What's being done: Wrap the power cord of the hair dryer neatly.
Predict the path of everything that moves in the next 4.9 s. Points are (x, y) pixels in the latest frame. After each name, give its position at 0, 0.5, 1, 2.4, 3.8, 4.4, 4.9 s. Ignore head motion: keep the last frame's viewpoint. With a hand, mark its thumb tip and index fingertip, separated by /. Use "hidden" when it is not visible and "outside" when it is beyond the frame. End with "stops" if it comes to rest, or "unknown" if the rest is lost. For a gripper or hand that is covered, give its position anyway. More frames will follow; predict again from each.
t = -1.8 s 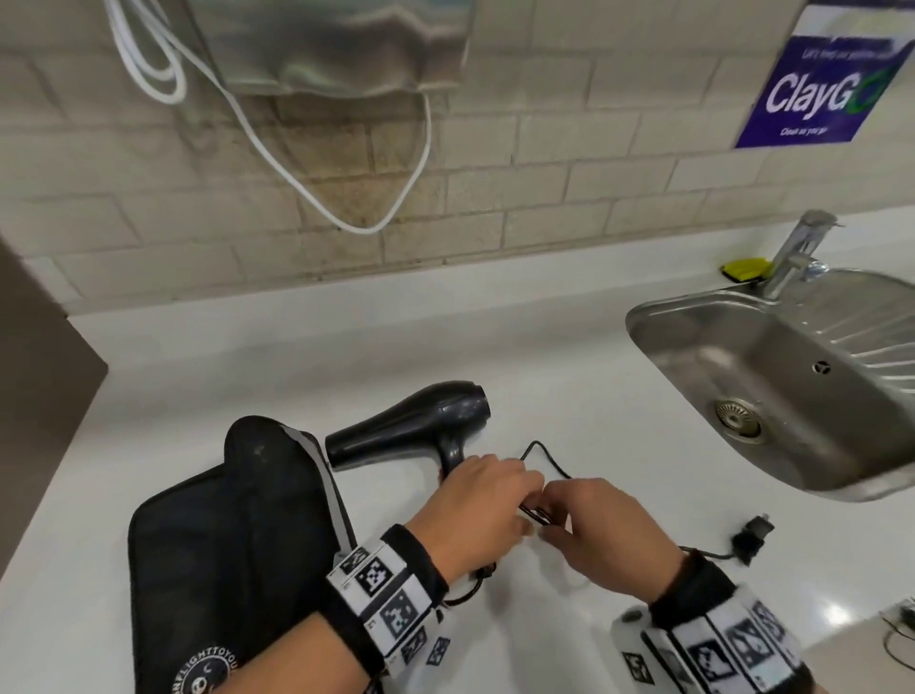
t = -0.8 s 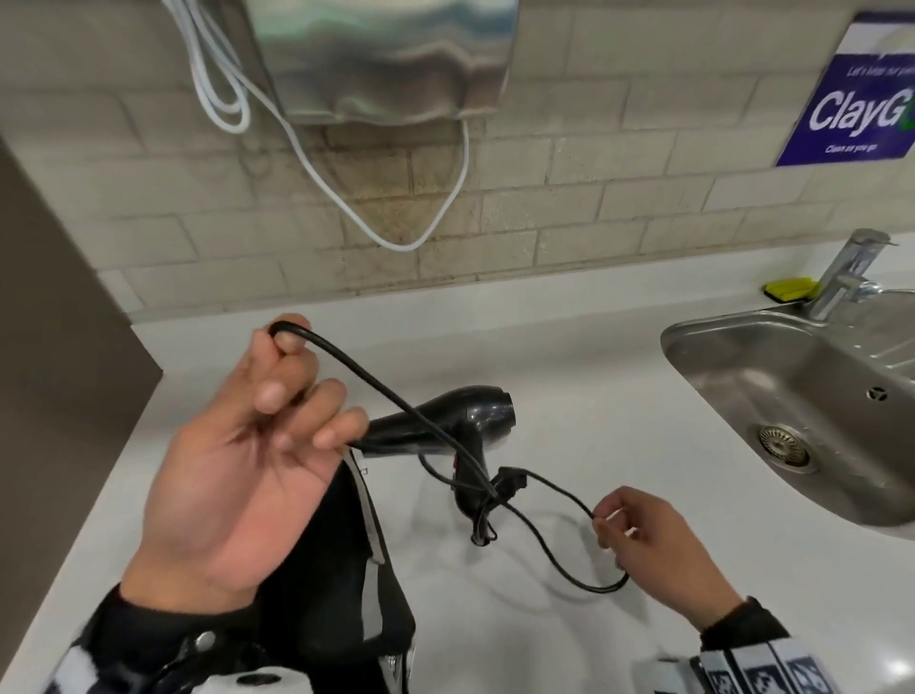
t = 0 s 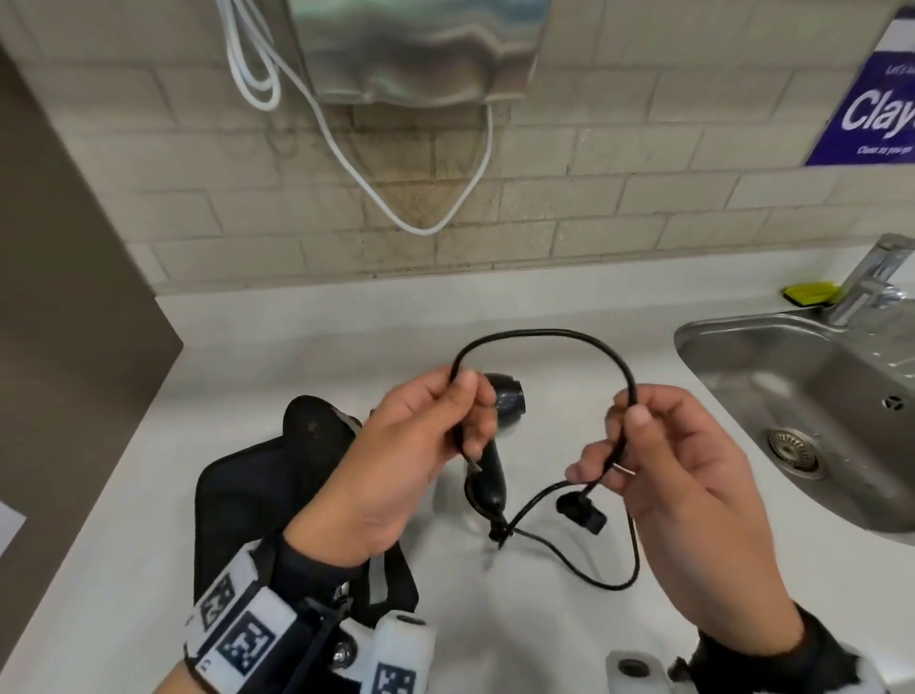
black hair dryer: (493, 408) (493, 408) (493, 408) (469, 478) (457, 490) (449, 485) (451, 497)
black power cord with plug: (546, 333) (535, 465) (569, 455) (457, 307) (448, 361) (426, 376) (421, 398)
left hand: (471, 377)/(495, 405) (541, 590)/(490, 549) (519, 433)/(507, 489) (397, 311)/(411, 361) (426, 343)/(441, 394) (372, 339)/(428, 339) (416, 363)/(469, 376)
right hand: (634, 418)/(612, 418) (730, 412)/(711, 413) (632, 521)/(613, 525) (531, 363)/(522, 383) (451, 353)/(456, 356) (484, 516)/(476, 511) (496, 461)/(466, 452)

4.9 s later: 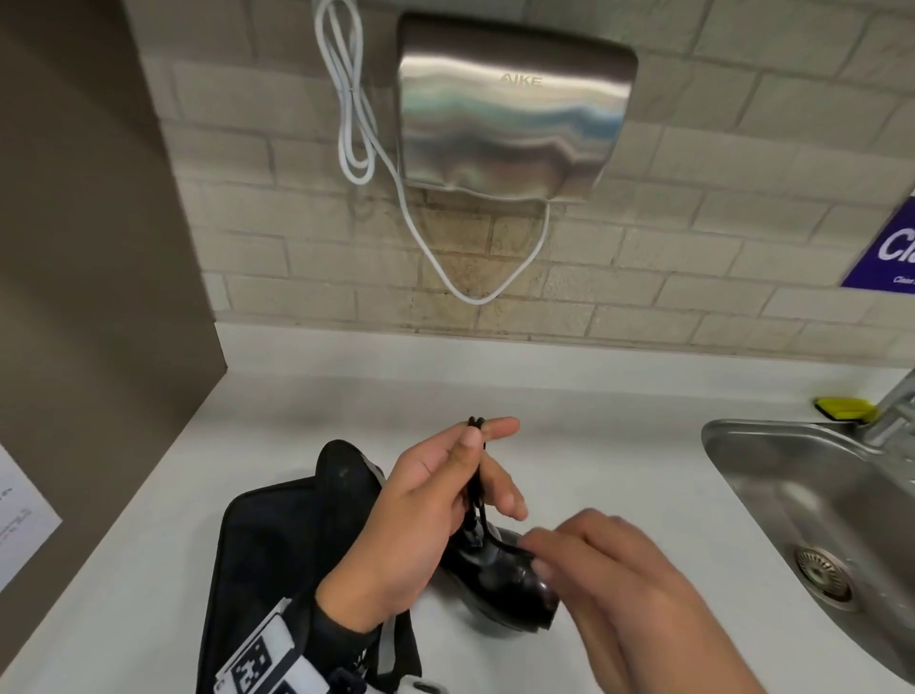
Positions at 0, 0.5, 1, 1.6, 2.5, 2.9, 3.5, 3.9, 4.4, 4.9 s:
black hair dryer: (499, 578) (509, 593) (506, 590) (495, 576) (497, 565) (497, 576) (506, 600) (515, 598) (509, 601) (502, 584)
black power cord with plug: (476, 472) (508, 468) (495, 473) (498, 462) (465, 462) (475, 476) (509, 505) (507, 509) (509, 507) (514, 495)
left hand: (474, 436)/(520, 456) (512, 470)/(538, 498) (478, 457)/(496, 500) (473, 464)/(493, 505) (424, 442)/(461, 475) (466, 463)/(506, 492) (507, 512)/(551, 507) (508, 515)/(518, 550) (496, 494)/(503, 538) (499, 507)/(504, 546)
right hand: (546, 548)/(515, 533) (526, 460)/(524, 455) (503, 484)/(474, 479) (513, 466)/(482, 470) (540, 598)/(516, 591) (547, 599)/(496, 586) (532, 508)/(534, 502) (528, 522)/(532, 495) (523, 517)/(505, 540) (534, 484)/(526, 527)

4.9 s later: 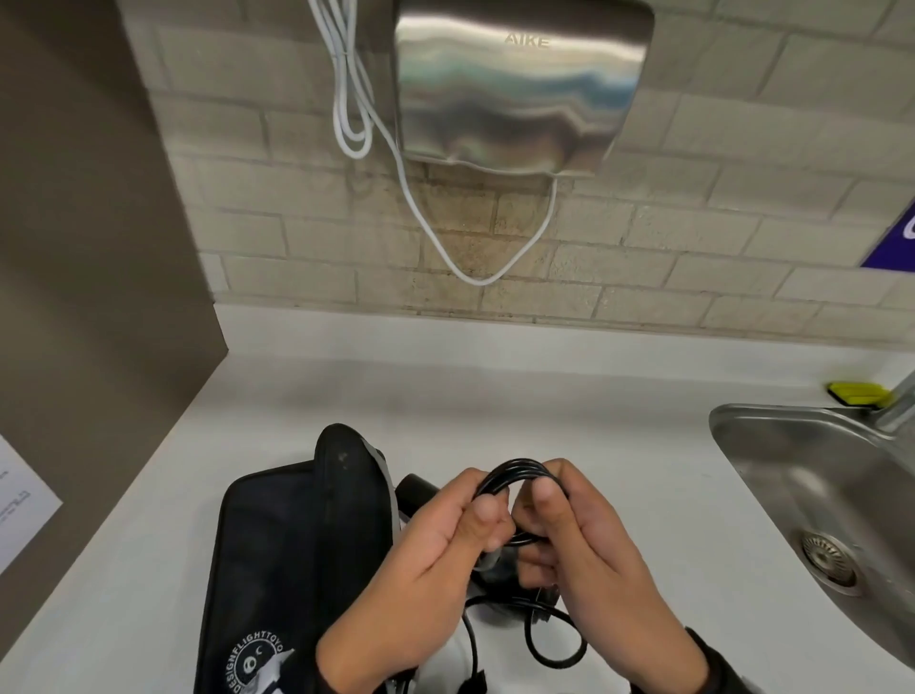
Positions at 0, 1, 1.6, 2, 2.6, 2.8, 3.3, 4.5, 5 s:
black power cord with plug: (515, 484) (484, 473) (508, 484) (529, 498) (513, 482) (514, 488) (505, 473) (503, 465) (486, 458)
left hand: (498, 497)/(504, 535) (450, 461)/(431, 500) (488, 475)/(472, 516) (503, 479)/(493, 536) (488, 458)/(490, 509) (496, 458)/(525, 473) (486, 445)/(501, 478) (485, 442)/(495, 471) (466, 429)/(475, 456)
right hand: (536, 472)/(526, 517) (771, 503)/(742, 494) (528, 540)/(530, 503) (538, 421)/(535, 415) (530, 511)/(516, 511) (531, 496)/(515, 514) (509, 499)/(503, 495) (795, 519)/(735, 473) (735, 693)/(673, 647)

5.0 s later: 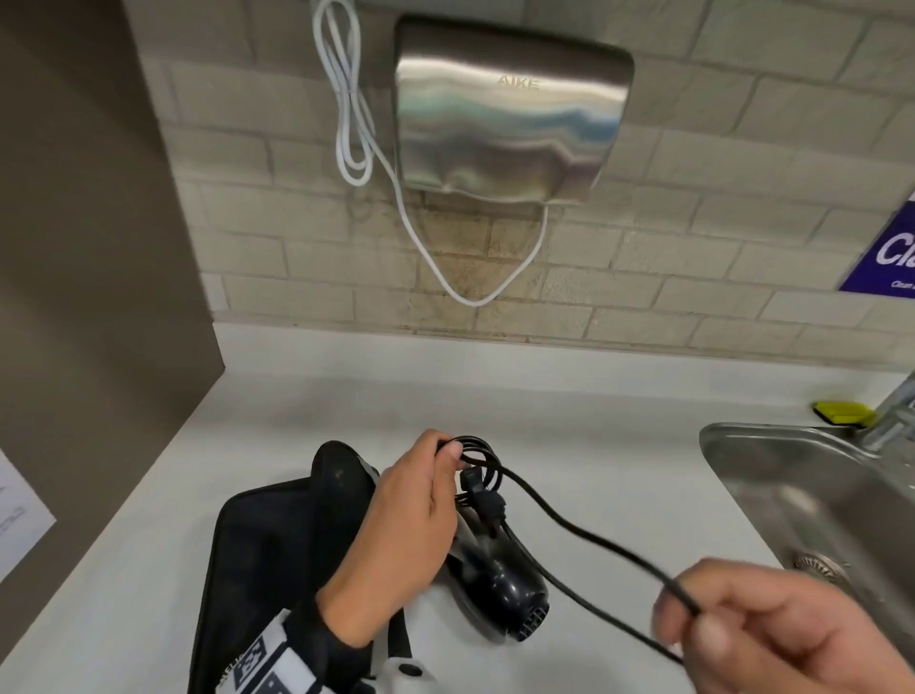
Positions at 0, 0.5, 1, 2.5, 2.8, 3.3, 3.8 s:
black power cord with plug: (479, 472) (475, 472) (488, 481) (505, 493) (509, 492) (515, 499) (511, 487)
left hand: (460, 444)/(469, 471) (455, 448)/(463, 481) (474, 455)/(474, 492) (493, 481)/(483, 528) (495, 482)/(484, 527) (510, 486)/(523, 489) (507, 473)/(514, 488)
right hand: (710, 690)/(657, 653) (682, 475)/(675, 504) (494, 519)/(506, 485) (491, 507)/(486, 472) (492, 511)/(492, 505) (500, 536)/(533, 477) (506, 506)/(508, 497)

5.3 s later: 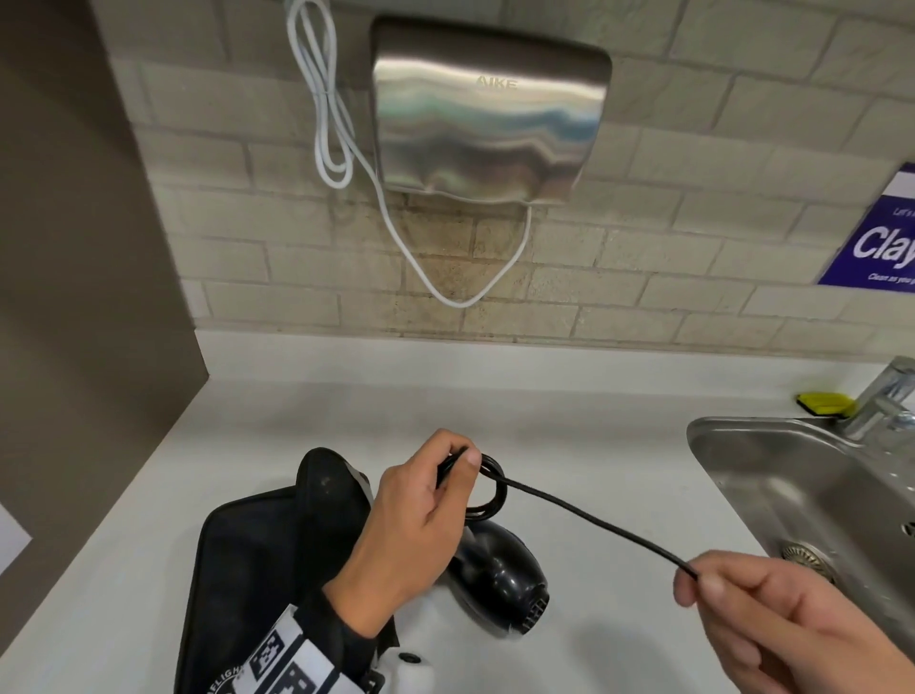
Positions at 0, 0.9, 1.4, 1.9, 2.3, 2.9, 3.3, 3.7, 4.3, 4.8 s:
black hair dryer: (493, 572) (509, 578) (507, 580) (505, 574) (510, 569) (502, 563) (512, 566) (493, 561) (498, 564) (503, 563)
black power cord with plug: (482, 485) (514, 507) (513, 511) (507, 495) (513, 491) (502, 472) (525, 493) (493, 470) (504, 477) (507, 477)
left hand: (477, 455)/(482, 476) (521, 496)/(513, 501) (520, 494)/(512, 502) (511, 491)/(506, 498) (520, 480)/(528, 493) (512, 452)/(513, 487) (525, 465)/(523, 497) (486, 440)/(494, 465) (495, 452)/(499, 471) (498, 446)/(511, 455)
right hand: (739, 621)/(683, 617) (535, 464)/(528, 485) (523, 461)/(504, 468) (503, 528)/(498, 504) (511, 528)/(508, 506) (502, 502)/(493, 506) (586, 565)/(580, 569) (650, 592)/(651, 593) (679, 548)/(669, 535) (664, 632)/(621, 623)

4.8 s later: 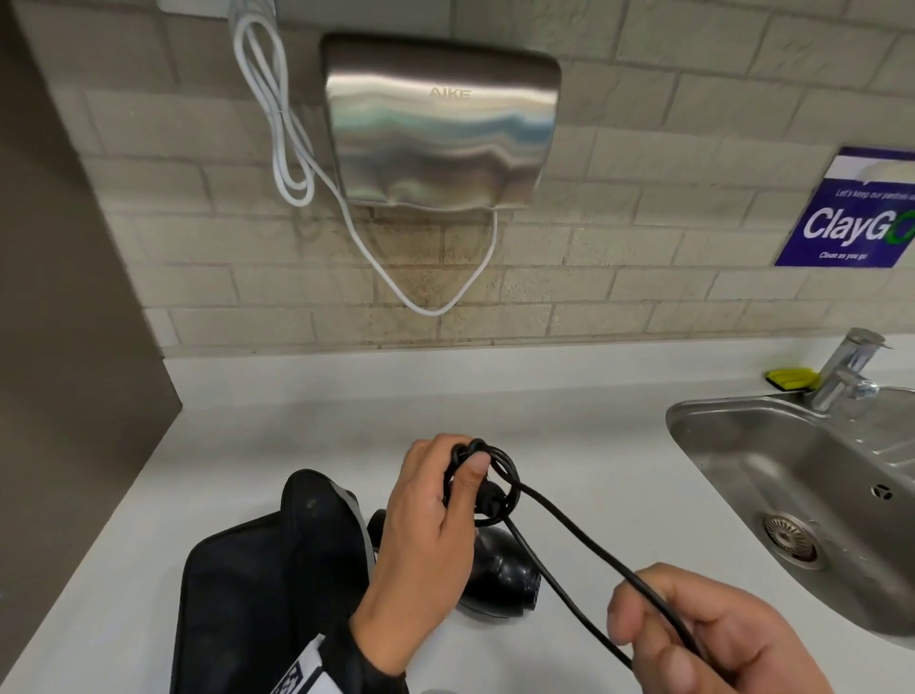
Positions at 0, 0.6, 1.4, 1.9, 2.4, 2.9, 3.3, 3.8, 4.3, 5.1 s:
black hair dryer: (493, 569) (485, 568) (502, 584) (505, 591) (509, 589) (506, 590) (500, 590) (489, 584) (490, 587) (489, 574)
black power cord with plug: (489, 484) (483, 482) (510, 515) (524, 529) (516, 535) (507, 524) (503, 515) (501, 507) (510, 507) (499, 496)
left hand: (479, 453)/(493, 461) (473, 448)/(488, 460) (510, 487)/(516, 484) (545, 534)/(533, 508) (521, 520)/(522, 514) (515, 502)/(524, 483) (510, 487)/(517, 477) (499, 472)/(509, 468) (515, 513)/(516, 463) (495, 479)/(506, 450)
right hand: (649, 623)/(609, 619) (722, 568)/(655, 562) (542, 536)/(547, 534) (540, 488)/(539, 511) (537, 488)/(517, 507) (516, 542)/(510, 546) (499, 542)/(508, 533) (524, 510)/(526, 522) (529, 513)/(522, 502) (616, 573)/(576, 543)

